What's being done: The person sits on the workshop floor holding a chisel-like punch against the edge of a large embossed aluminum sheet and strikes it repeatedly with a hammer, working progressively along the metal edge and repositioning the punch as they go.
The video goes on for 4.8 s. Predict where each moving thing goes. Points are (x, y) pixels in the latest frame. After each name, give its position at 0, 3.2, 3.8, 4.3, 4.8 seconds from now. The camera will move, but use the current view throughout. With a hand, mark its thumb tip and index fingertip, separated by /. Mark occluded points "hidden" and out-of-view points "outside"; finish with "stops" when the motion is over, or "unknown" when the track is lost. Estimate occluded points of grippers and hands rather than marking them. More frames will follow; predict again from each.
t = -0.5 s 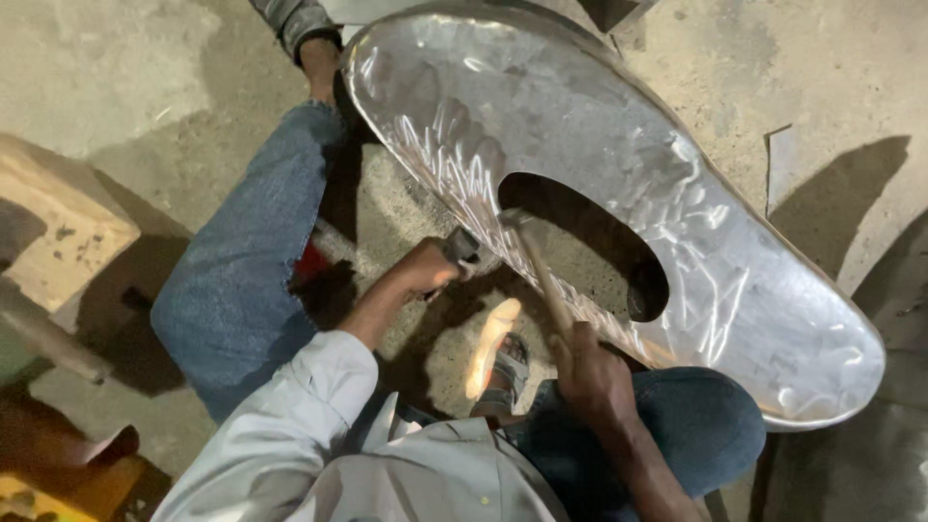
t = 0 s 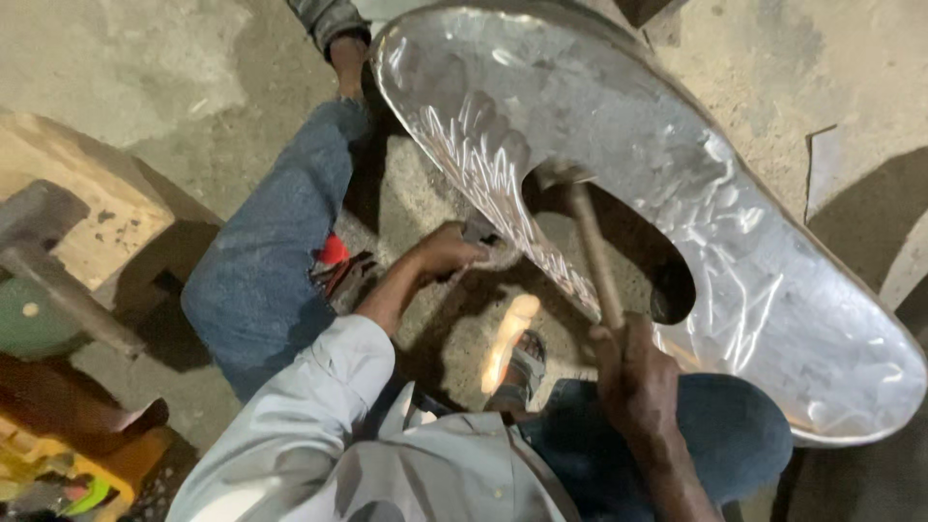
wooden-handled hammer: (594, 254) hidden outside outside (745, 356)
dark steel punch: (473, 241) hidden outside outside (644, 455)
left hand: (487, 258)/(483, 247) (512, 316)/(506, 261) (547, 277)/(544, 266) (519, 266)/(522, 257) (579, 370)/(582, 343)
right hand: (585, 334)/(599, 336) (771, 418)/(778, 405) (840, 517)/(895, 509) outside (640, 434)/(647, 421)

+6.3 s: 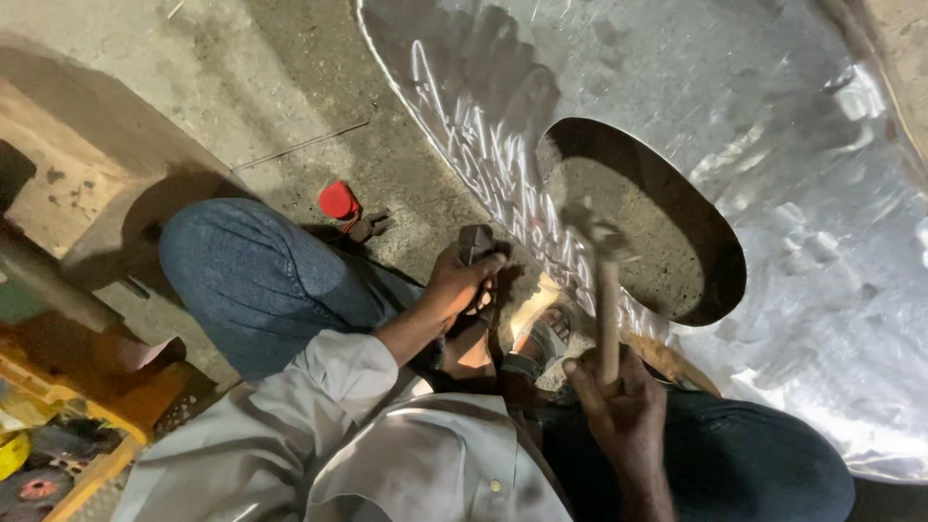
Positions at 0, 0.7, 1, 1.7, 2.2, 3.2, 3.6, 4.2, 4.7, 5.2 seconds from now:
wooden-handled hammer: (608, 297) (599, 281) (587, 259) (601, 253) (622, 277) (630, 306) stops
dark steel punch: (474, 258) (493, 204) (503, 183) (513, 194) (490, 240) (543, 238) (549, 241) (545, 243) (528, 232) (511, 248)
left hand: (499, 255)/(500, 247) (509, 221)/(491, 194) (521, 206)/(492, 173) (528, 211)/(503, 180) (523, 227)/(522, 250) (555, 242)/(558, 226) (567, 236)/(569, 221) (561, 240)/(564, 225) (557, 239)/(551, 212) (506, 209)/(525, 255)
right hand: (570, 366)/(586, 360) (582, 359)/(586, 362) (578, 330)/(589, 344) (604, 325)/(597, 342) (595, 345)/(592, 354) (621, 382)/(619, 382) (631, 381)/(635, 385) (717, 444)/(690, 417) (617, 387)/(624, 388) (616, 372)/(612, 386)

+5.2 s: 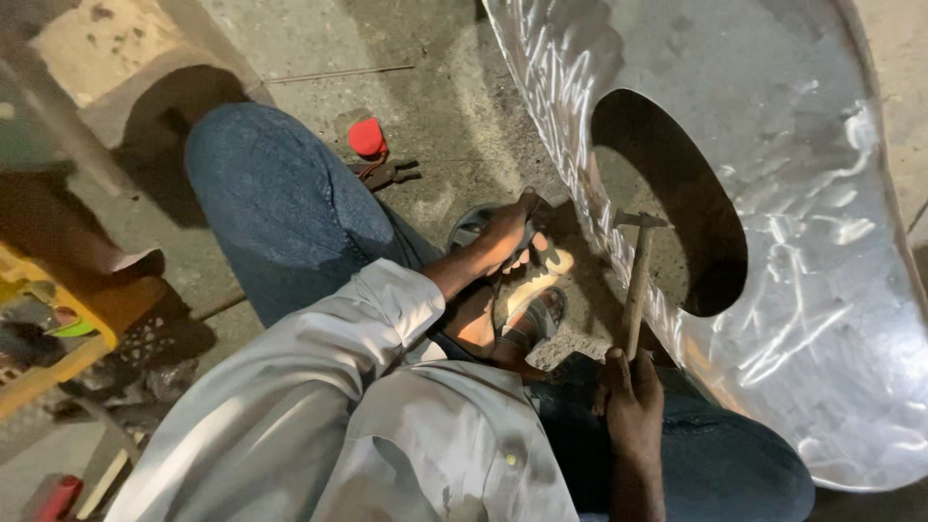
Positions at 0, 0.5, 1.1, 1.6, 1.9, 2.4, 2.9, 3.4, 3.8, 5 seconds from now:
wooden-handled hammer: (637, 287) (625, 265) (639, 291) (615, 269) outside (642, 273) (642, 265) (643, 256) hidden (675, 244)
dark steel punch: (528, 225) (522, 215) (547, 243) (538, 228) (544, 228) (537, 223) (541, 217) (536, 216) (536, 215) (526, 201)
left hand: (532, 185)/(539, 235) (523, 160)/(545, 171) (549, 219)/(565, 231) (545, 203)/(562, 214) (544, 207)/(561, 217) (537, 202)/(550, 210) (541, 197)/(552, 217) (540, 193)/(554, 209) (538, 195)/(554, 199) (526, 176)/(549, 182)
right hand: (617, 352)/(609, 366) (598, 299)/(597, 315) (610, 354)/(609, 358) (625, 337)/(632, 334) (714, 381)/(729, 382) (624, 349)/(636, 351) (682, 375)/(677, 367) (653, 341)/(662, 341) (671, 370)/(686, 349) (646, 341)/(660, 346)

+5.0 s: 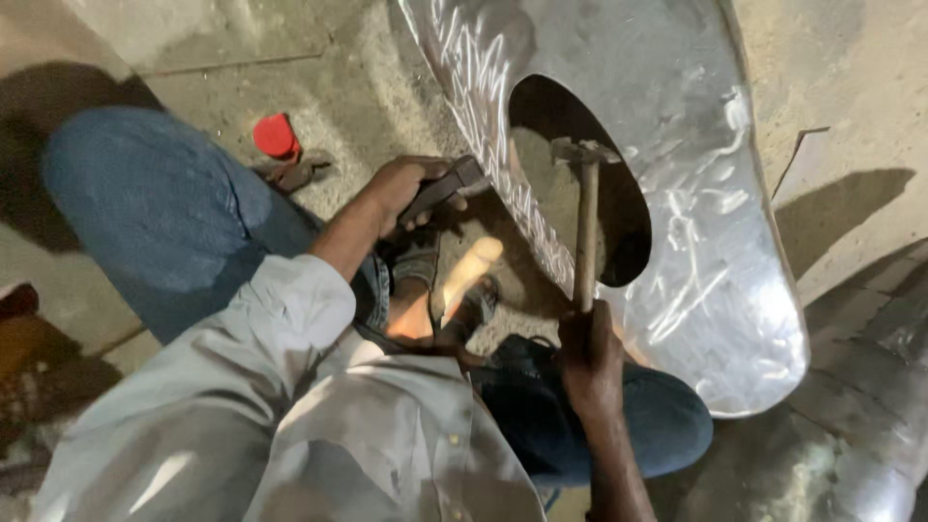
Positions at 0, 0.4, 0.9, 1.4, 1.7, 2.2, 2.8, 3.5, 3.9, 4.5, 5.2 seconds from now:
wooden-handled hammer: (587, 225) (538, 210) (555, 217) (586, 204) (507, 207) (548, 190) (791, 324) (531, 166) (529, 215) (677, 334) (684, 289)
dark steel punch: (442, 188) (433, 184) (431, 183) (423, 179) (420, 177) (436, 159) (435, 151) (414, 142) (447, 181) (450, 201) (435, 202)
left hand: (440, 163)/(464, 167) (437, 157)/(455, 168) (441, 160)/(456, 167) (423, 156)/(447, 160) (422, 159)/(443, 156) (432, 138)/(455, 134) (436, 133)/(461, 133) (413, 119)/(438, 118) (446, 157)/(468, 156) (459, 179)/(477, 186) (443, 178)/(453, 198)
right hand: (567, 320)/(579, 323) (559, 303)/(566, 298) (563, 315)/(568, 305) (574, 297)/(575, 307) (539, 279)/(549, 274) (563, 274)/(575, 270) (654, 303)/(649, 286) (546, 252)/(560, 252) (547, 304)/(553, 296) (583, 336)/(583, 328) (589, 326)/(598, 323)

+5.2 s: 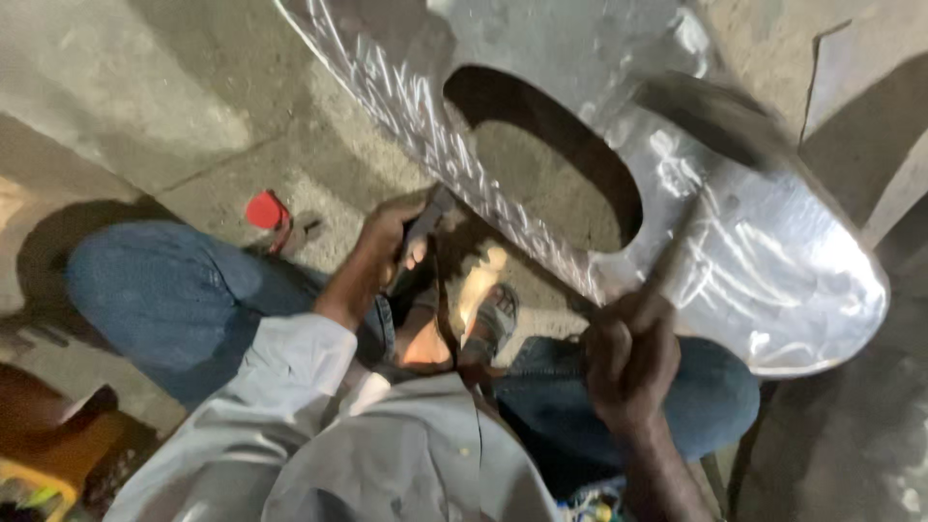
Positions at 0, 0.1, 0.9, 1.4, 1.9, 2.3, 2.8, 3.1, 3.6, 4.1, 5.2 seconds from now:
wooden-handled hammer: (679, 232) (566, 266) (630, 238) (596, 272) (573, 270) (574, 246) outside (592, 252) (719, 217) (567, 243) (718, 195)
dark steel punch: (425, 222) (426, 219) (454, 247) (419, 262) (431, 257) (465, 238) (476, 233) (465, 252) (469, 238) (460, 242) (449, 217)
left hand: (423, 197)/(442, 213) (421, 201)/(443, 195) (439, 230)/(460, 229) (414, 239)/(434, 238) (426, 233)/(440, 226) (455, 215)/(474, 211) (466, 212)/(490, 205) (462, 229)/(477, 220) (458, 220)/(478, 210) (448, 222)/(470, 225) (440, 202)/(463, 194)
right hand: (586, 299)/(599, 294) (562, 312)/(576, 300) (601, 318)/(601, 315) (569, 348)/(574, 354) (586, 344)/(570, 344) (601, 314)/(604, 314) (848, 306)/(828, 276) (606, 319)/(611, 320) (682, 307)/(683, 314) (577, 316)/(597, 316) (659, 294)/(660, 303)

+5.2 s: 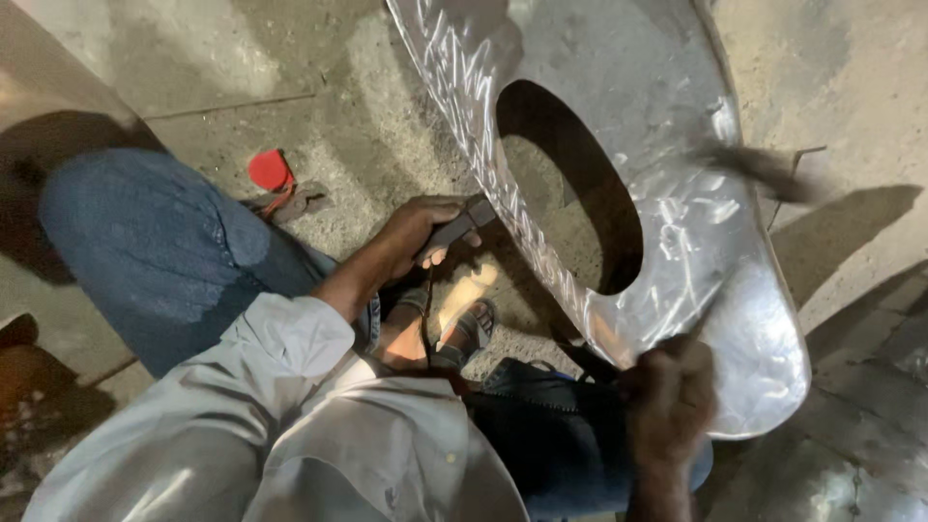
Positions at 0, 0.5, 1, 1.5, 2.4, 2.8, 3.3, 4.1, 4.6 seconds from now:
wooden-handled hammer: (722, 276) (551, 268) (559, 287) (680, 379) (646, 325) (620, 340) (607, 324) (584, 282) (546, 268)
dark steel punch: (458, 226) (449, 224) (452, 220) (449, 215) (536, 366) (537, 376) (530, 372) (438, 222) (465, 229)
left hand: (454, 209)/(476, 207) (450, 199)/(474, 198) (447, 200)/(468, 202) (450, 195)/(470, 198) (522, 385)/(540, 331) (433, 234)/(460, 203) (427, 220)/(445, 184) (450, 244)/(438, 227) (473, 253)/(471, 228)
right hand: (648, 352)/(645, 360) (548, 338)/(564, 333) (552, 354)/(552, 350) (579, 334)/(589, 326) (559, 370)/(573, 339) (547, 366)/(555, 336) (540, 364)/(557, 334) (553, 343)/(551, 342) (563, 323)/(559, 340)

